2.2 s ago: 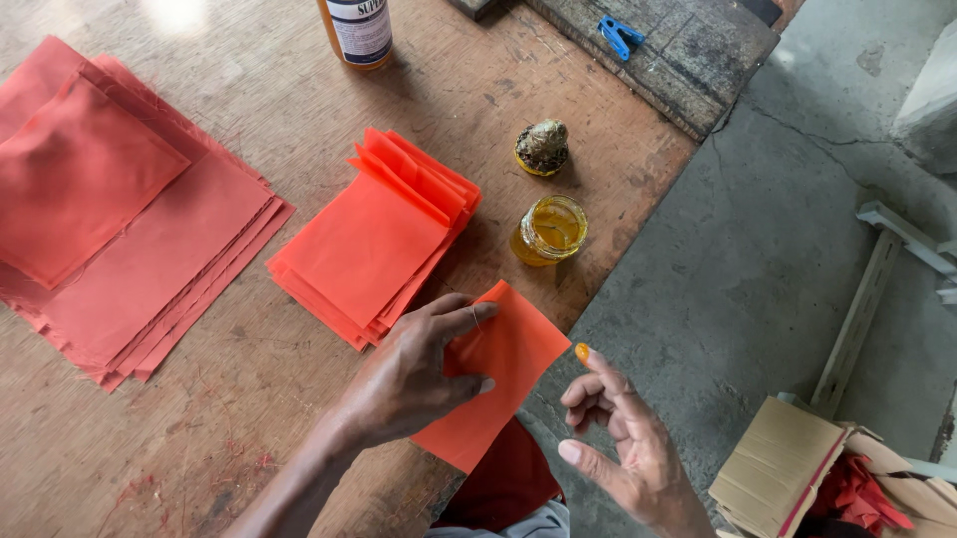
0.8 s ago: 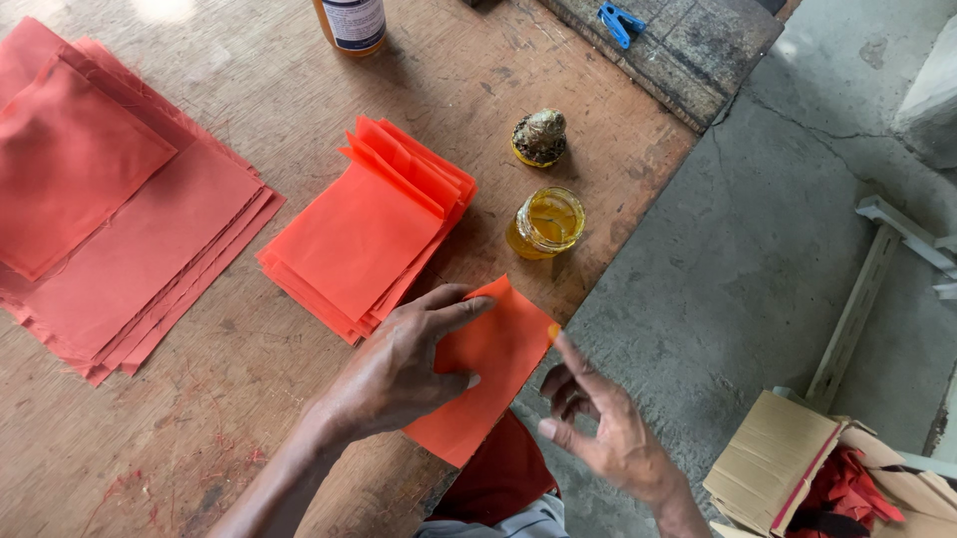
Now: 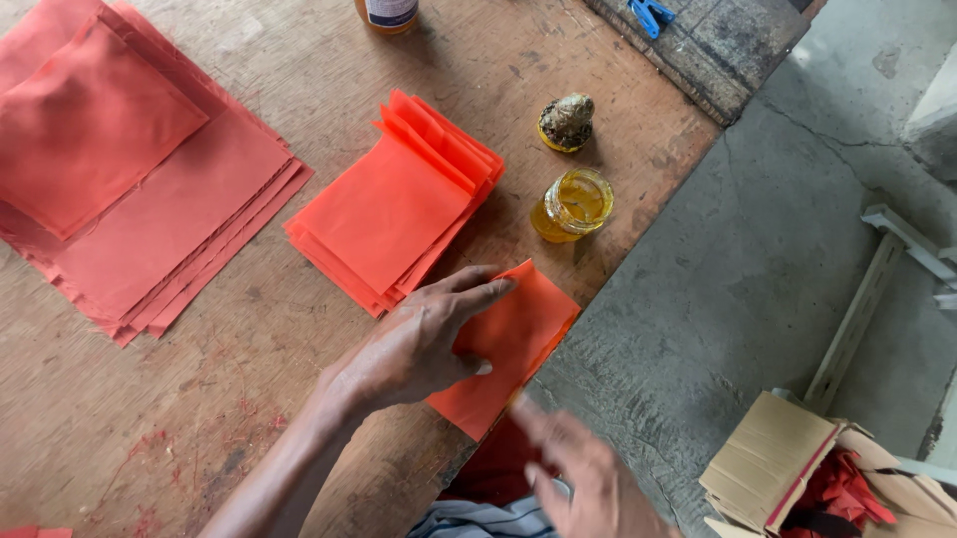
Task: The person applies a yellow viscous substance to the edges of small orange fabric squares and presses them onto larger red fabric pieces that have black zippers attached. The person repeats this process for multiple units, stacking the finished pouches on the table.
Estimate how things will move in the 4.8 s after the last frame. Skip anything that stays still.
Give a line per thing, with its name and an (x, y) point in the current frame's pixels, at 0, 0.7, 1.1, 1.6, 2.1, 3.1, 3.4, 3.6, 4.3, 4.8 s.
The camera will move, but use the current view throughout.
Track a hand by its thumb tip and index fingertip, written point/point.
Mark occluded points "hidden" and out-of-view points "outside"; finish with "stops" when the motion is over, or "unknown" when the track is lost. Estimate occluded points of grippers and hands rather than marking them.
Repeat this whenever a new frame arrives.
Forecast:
small orange fabric square: (505, 348) (496, 346) (498, 342) (498, 343) (498, 340) (493, 341) (492, 353) (498, 355) (502, 367) (681, 335)
left hand: (478, 371)/(511, 276) (467, 328)/(497, 276) (475, 314)/(494, 264) (474, 312)/(496, 267) (475, 319)/(493, 266) (476, 320)/(491, 268) (499, 304)/(492, 227) (511, 300)/(513, 277) (505, 295)/(510, 311) (622, 446)/(695, 379)
right hand: (531, 473)/(527, 390) (528, 473)/(496, 427) (594, 280)/(590, 212) (614, 262)/(610, 218) (587, 387)/(594, 304) (561, 467)/(511, 410) (544, 477)/(498, 429) (535, 480)/(475, 445) (600, 365)/(583, 311) (781, 346)/(864, 308)

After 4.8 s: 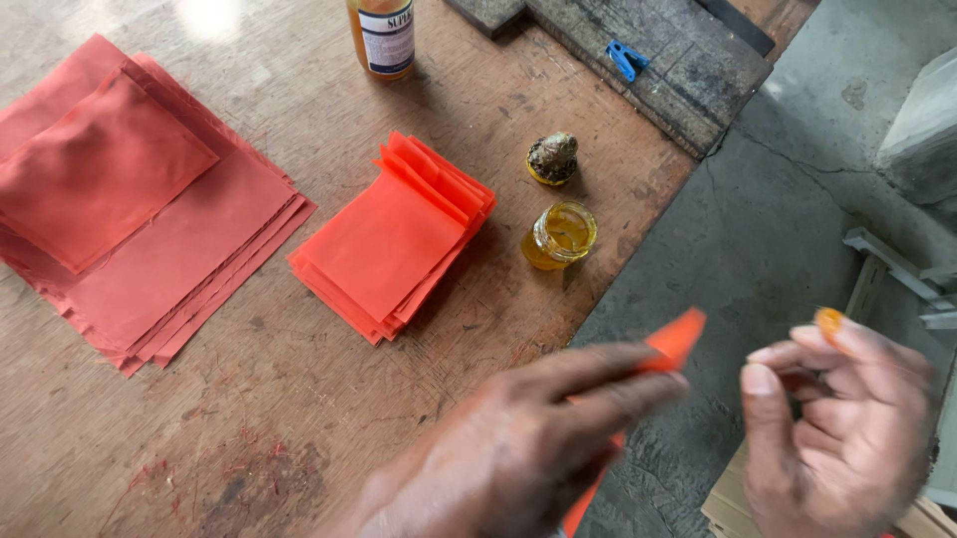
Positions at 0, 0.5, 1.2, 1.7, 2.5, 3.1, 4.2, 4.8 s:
small orange fabric square: (658, 356) (569, 384) (518, 343) (489, 338) stops
left hand: (609, 462)/(672, 396) (565, 426)/(596, 345) (498, 356)/(502, 275) (460, 347)/(449, 274) (458, 342)/(449, 268) stops
right hand: (756, 365)/(826, 328) (745, 376)/(786, 337) (718, 392)/(752, 341) (657, 332)/(667, 281) (575, 285)/(559, 240) (675, 311)/(728, 254) (545, 461)/(533, 384) (574, 476)/(521, 414)

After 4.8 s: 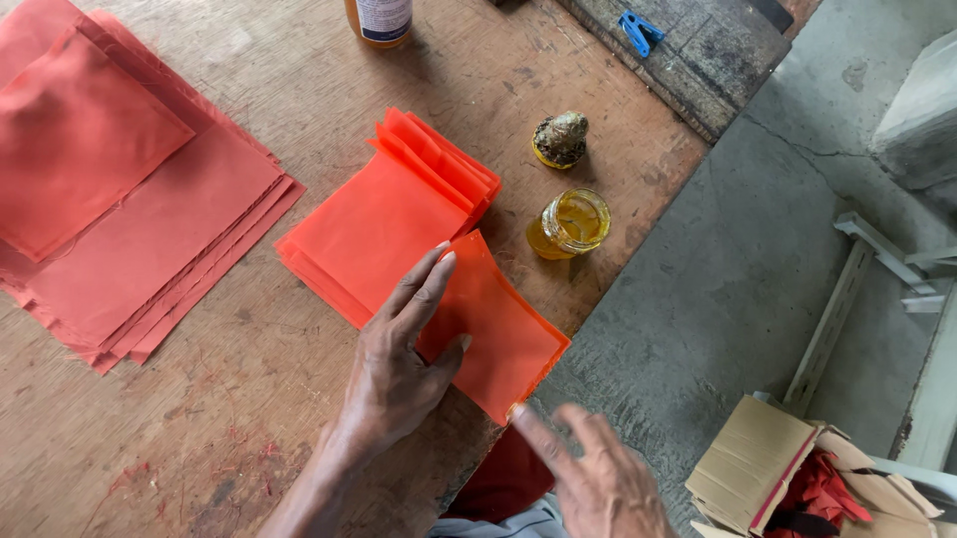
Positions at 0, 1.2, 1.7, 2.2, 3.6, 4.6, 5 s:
small orange fabric square: (489, 327) (489, 328) (493, 345) (499, 348) (522, 391) (511, 355) (512, 355)
left hand: (461, 344)/(451, 252) (463, 331)/(451, 258) (438, 319)/(456, 300) (458, 356)/(472, 314) (480, 452)/(505, 354) (501, 393)/(509, 318) (499, 391)/(508, 327)
right hand: (574, 467)/(522, 406) (583, 448)/(534, 398) (605, 391)/(631, 316) (615, 287)/(604, 250) (650, 241)/(713, 177) (647, 267)/(706, 175) (645, 202)/(702, 129)

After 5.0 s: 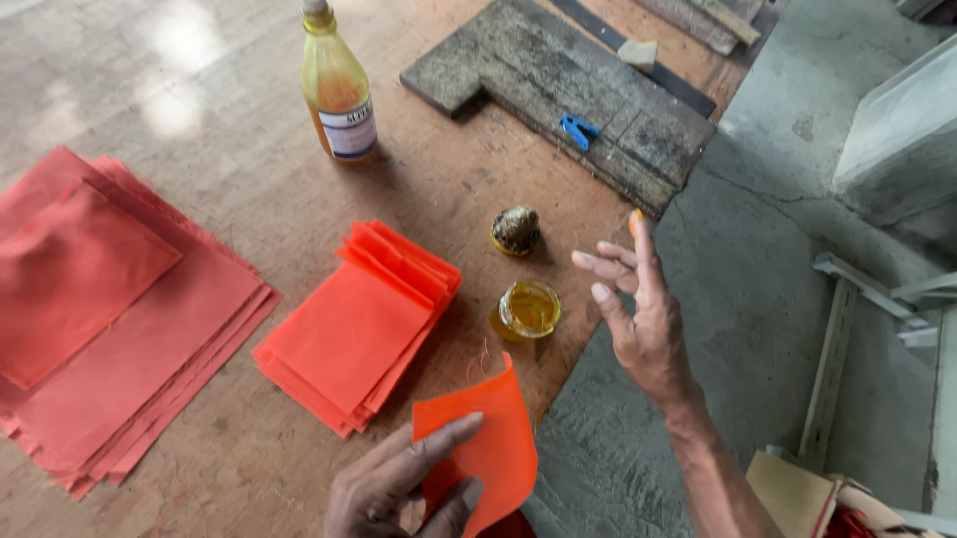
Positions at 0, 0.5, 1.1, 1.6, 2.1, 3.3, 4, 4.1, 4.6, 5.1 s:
small orange fabric square: (478, 448) (485, 433) (476, 434) (467, 451) (464, 453) (469, 462) (516, 445) (522, 426) (466, 435) (466, 445)
yellow lid with crusty knob: (516, 232) (513, 229) (511, 236) (513, 226) (529, 195) (567, 193) stops
left hand: (469, 486)/(472, 420) (474, 475)/(476, 424) (469, 472)/(471, 418) (461, 492)/(470, 424) (458, 498)/(464, 431) (465, 507)/(467, 441) (500, 516)/(466, 440) (490, 490)/(443, 421) (469, 500)/(419, 433) (472, 511)/(420, 448)
right hand: (594, 286)/(636, 219) (525, 217)/(561, 134) (533, 230)/(559, 158) (537, 235)/(557, 153) (545, 212)/(586, 123) (577, 213)/(627, 159) (727, 421)/(824, 348) (732, 443)/(821, 375) (602, 459)/(630, 400) (567, 456)/(581, 404)

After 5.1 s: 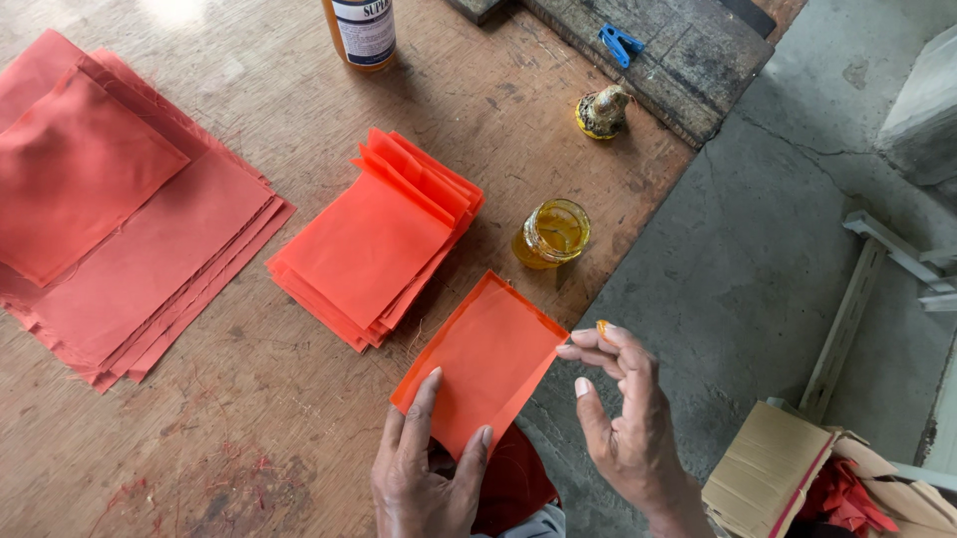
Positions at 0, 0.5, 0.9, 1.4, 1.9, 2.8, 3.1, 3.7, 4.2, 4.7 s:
left hand: (484, 428)/(434, 366) (481, 441)/(439, 366) (480, 445)/(440, 367) (484, 435)/(453, 366) (491, 436)/(454, 379) (450, 433)/(402, 348) (443, 437)/(401, 351) (440, 436)/(400, 358) (443, 439)/(402, 361) (444, 430)/(407, 354)
right hand: (583, 382)/(602, 329) (577, 376)/(593, 324) (577, 375)/(592, 321) (576, 320)/(562, 244) (576, 292)/(560, 238) (563, 440)/(580, 338) (559, 441)/(577, 351) (547, 458)/(562, 366) (532, 489)/(485, 445) (519, 511)/(482, 469)

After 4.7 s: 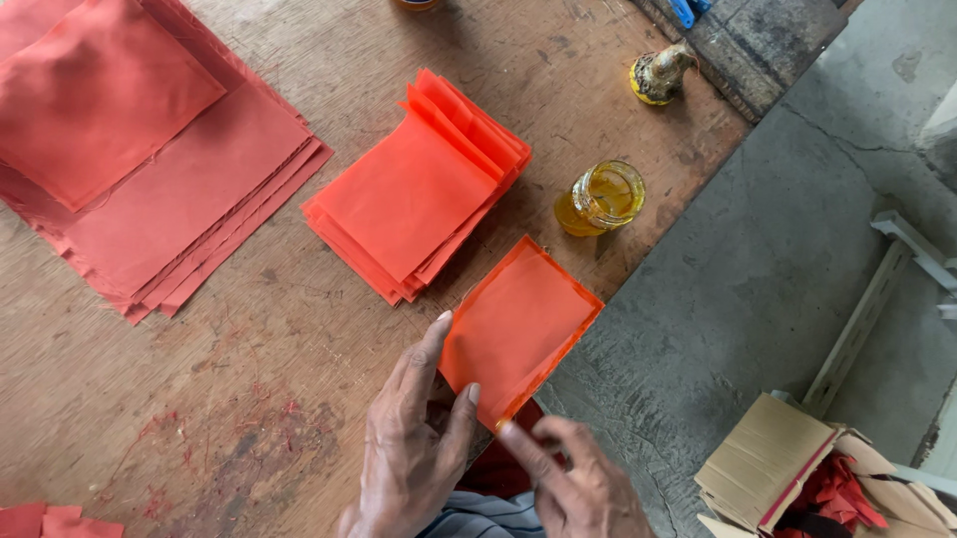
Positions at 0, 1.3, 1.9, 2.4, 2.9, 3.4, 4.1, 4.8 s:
small orange fabric square: (516, 330) (530, 332) (521, 336) (585, 340) (583, 366) (509, 316) stops
left hand: (473, 390)/(441, 311) (530, 274)/(490, 251) (562, 299)/(545, 222) (563, 342)/(572, 355) (565, 344)/(549, 315) (470, 287)/(457, 275) (469, 291)/(460, 281) (472, 297)/(462, 285)
right hand: (534, 476)/(504, 432) (630, 375)/(602, 322) (650, 389)/(673, 354) (717, 406)/(781, 363) (842, 479)/outside (673, 395)/(714, 335) (598, 381)/(620, 320) (633, 350)/(681, 272)

